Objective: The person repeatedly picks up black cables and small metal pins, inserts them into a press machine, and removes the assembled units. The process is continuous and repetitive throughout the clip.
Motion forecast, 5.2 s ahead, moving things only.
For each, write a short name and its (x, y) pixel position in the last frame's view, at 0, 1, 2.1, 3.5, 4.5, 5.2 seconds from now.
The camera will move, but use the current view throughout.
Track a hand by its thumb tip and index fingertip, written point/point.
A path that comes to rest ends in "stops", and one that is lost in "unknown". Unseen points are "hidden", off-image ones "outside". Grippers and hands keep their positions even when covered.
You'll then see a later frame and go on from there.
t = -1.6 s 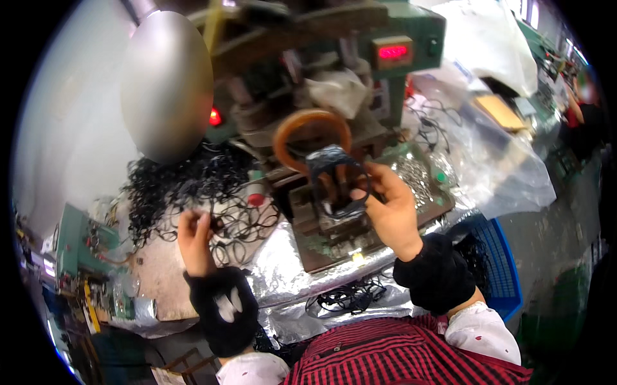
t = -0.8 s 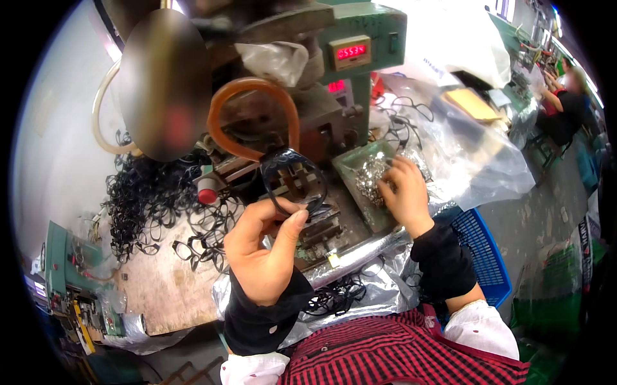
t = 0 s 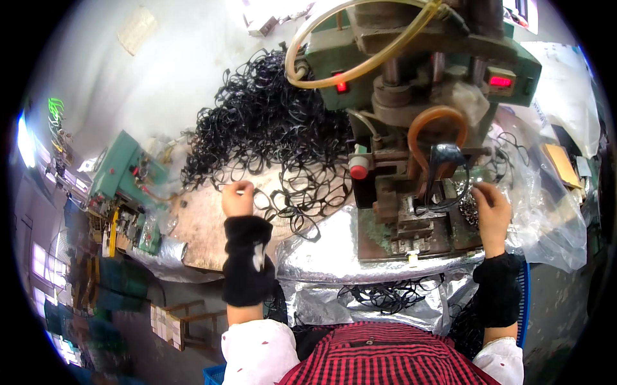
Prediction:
black looped cable: (445, 177) (420, 177) hidden hidden hidden hidden
black looped cable: (246, 193) (332, 176) (449, 174) (434, 177) hidden hidden
black looped cable: hidden hidden hidden (315, 182) (453, 181) (452, 183)
left hand: (254, 188)/(252, 187) (318, 193)/(313, 188) (404, 231)/(402, 213) (326, 194)/(322, 191) (429, 221)/(428, 200) (285, 169)/(277, 144)
right hand: (481, 194)/(481, 187) (435, 196)/(446, 172) (487, 197)/(491, 198) (435, 196)/(441, 175) (486, 194)/(489, 190) (496, 214)/(497, 209)

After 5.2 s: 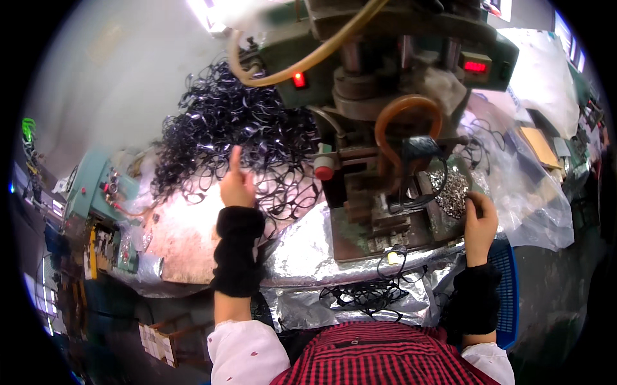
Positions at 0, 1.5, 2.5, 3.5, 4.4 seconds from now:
black looped cable: hidden (374, 176) (406, 177) (383, 178) hidden
black looped cable: hidden hidden (261, 178) (273, 165) (413, 171)
left hand: (245, 176)/(235, 151) (396, 210)/(389, 199) (271, 185)/(269, 178) (281, 191)/(273, 177) (401, 211)/(398, 198)
right hand: (473, 201)/(473, 196) (452, 193)/(459, 190) (457, 199)/(457, 192) (405, 191)/(411, 165) (460, 182)/(463, 181)

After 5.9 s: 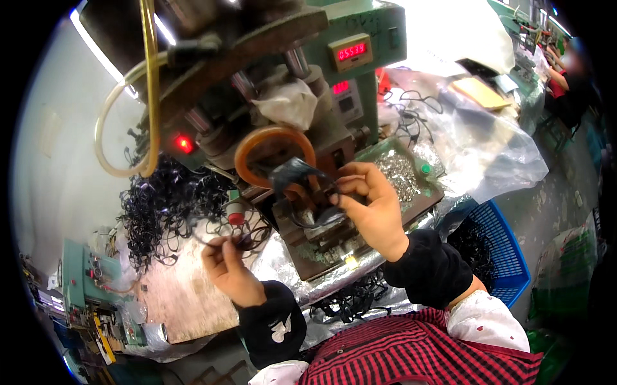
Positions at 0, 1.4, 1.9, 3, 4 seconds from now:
black looped cable: (231, 236) (344, 183) (344, 183) (344, 183) hidden
black looped cable: hidden hidden (223, 234) (230, 229) (362, 172)
left hand: (226, 246)/(221, 242) (236, 254)/(229, 250) (231, 238)/(234, 231) (241, 251)/(233, 249) (185, 260)/(180, 256)
right hand: (334, 200)/(341, 172) (398, 180)/(395, 175) (429, 190)/(427, 183) (367, 196)/(362, 170) (400, 169)/(398, 163)

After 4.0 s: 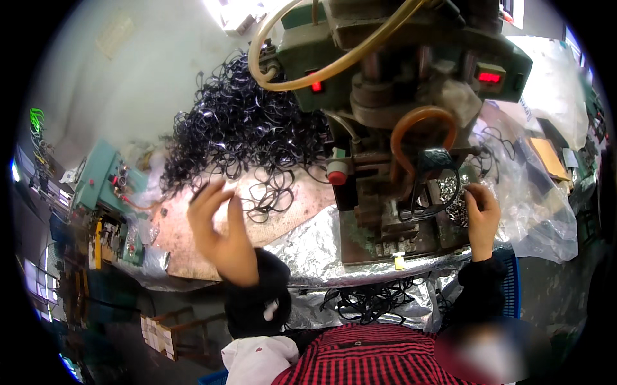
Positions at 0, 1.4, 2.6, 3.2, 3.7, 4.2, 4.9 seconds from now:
black looped cable: hidden (299, 161) (294, 197) (363, 190) (398, 181) (417, 182) (417, 182)
left hand: (238, 202)/(236, 197) (318, 188)/(313, 183) (295, 214)/(291, 209) (366, 217)/(356, 210) (408, 217)/(405, 208) (344, 247)/(337, 236) (275, 185)/(269, 182)
right hand: (468, 194)/(468, 188) (410, 211)/(424, 175) (430, 195)/(429, 186) (435, 192)/(439, 168) (465, 188)/(467, 187) (442, 186)/(446, 185) (465, 202)/(466, 194)

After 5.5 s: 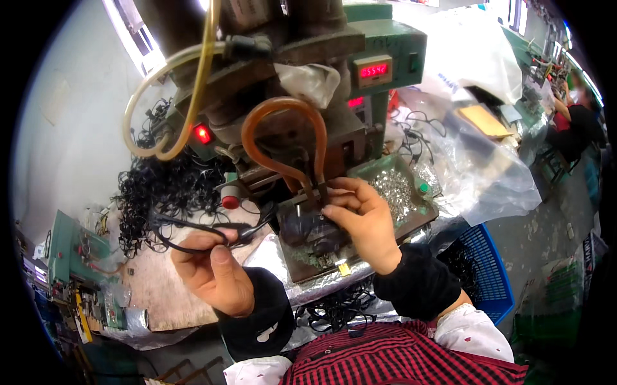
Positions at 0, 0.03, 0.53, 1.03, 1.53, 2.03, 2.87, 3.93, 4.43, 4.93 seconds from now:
black looped cable: (308, 229) (316, 246) hidden hidden hidden hidden hidden hidden hidden hidden
black looped cable: (207, 233) (198, 205) (311, 194) (318, 196) (318, 196) (319, 199) hidden hidden hidden hidden
black looped cable: hidden hidden hidden (222, 246) (226, 237) (222, 232) (306, 200) (312, 197) (312, 197) (322, 233)
black looped cable: hidden hidden hidden hidden hidden hidden hidden (223, 238) (217, 222) (204, 220)
left hand: (220, 230)/(210, 223) (220, 225)/(208, 216) (316, 225)/(307, 219) (258, 271)/(245, 261) (237, 242)/(237, 240) (222, 234)/(220, 234) (310, 232)/(299, 224) (221, 238)/(232, 229) (218, 225)/(214, 214) (211, 235)/(198, 224)
right hand: (329, 210)/(331, 184) (327, 211)/(329, 185) (392, 188)/(395, 183) (383, 188)/(385, 183) (391, 185)/(391, 183) (349, 202)/(346, 190) (392, 197)/(396, 188) (386, 185)/(386, 180) (367, 209)/(362, 199) (327, 211)/(331, 178)

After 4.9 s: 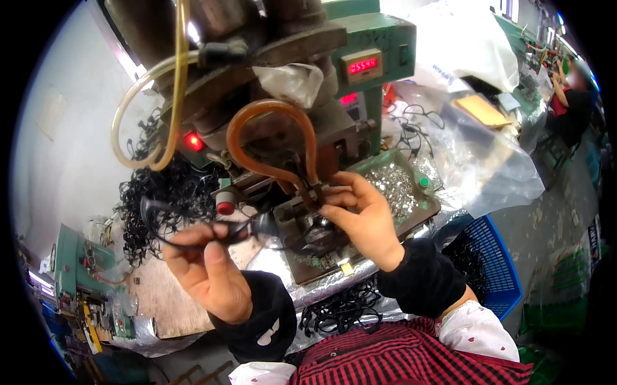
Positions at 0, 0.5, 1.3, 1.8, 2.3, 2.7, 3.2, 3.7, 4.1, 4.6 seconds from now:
black looped cable: (202, 226) (312, 197) (344, 189) (344, 189) (317, 198) (323, 279) hidden hidden hidden hidden
black looped cable: hidden hidden (239, 233) (216, 247) (232, 238) (219, 230) (306, 193) (336, 189) (336, 189) (319, 195)
black looped cable: hidden hidden hidden hidden hidden hidden hidden hidden (250, 223) (248, 242)
left hand: (209, 241)/(195, 230) (317, 231)/(308, 222) (225, 233)/(230, 229) (209, 253)/(215, 252) (230, 245)/(225, 242) (227, 243)/(223, 241) (317, 227)/(309, 219) (238, 235)/(230, 233) (248, 220)/(237, 224) (235, 239)/(231, 230)
right hand: (326, 211)/(329, 177) (393, 193)/(399, 185) (406, 186)/(403, 181) (423, 204)/(421, 199) (334, 205)/(340, 180) (335, 227)/(335, 191) (397, 183)/(400, 181) (413, 194)/(415, 192) (409, 196)/(409, 191) (337, 203)/(340, 184)

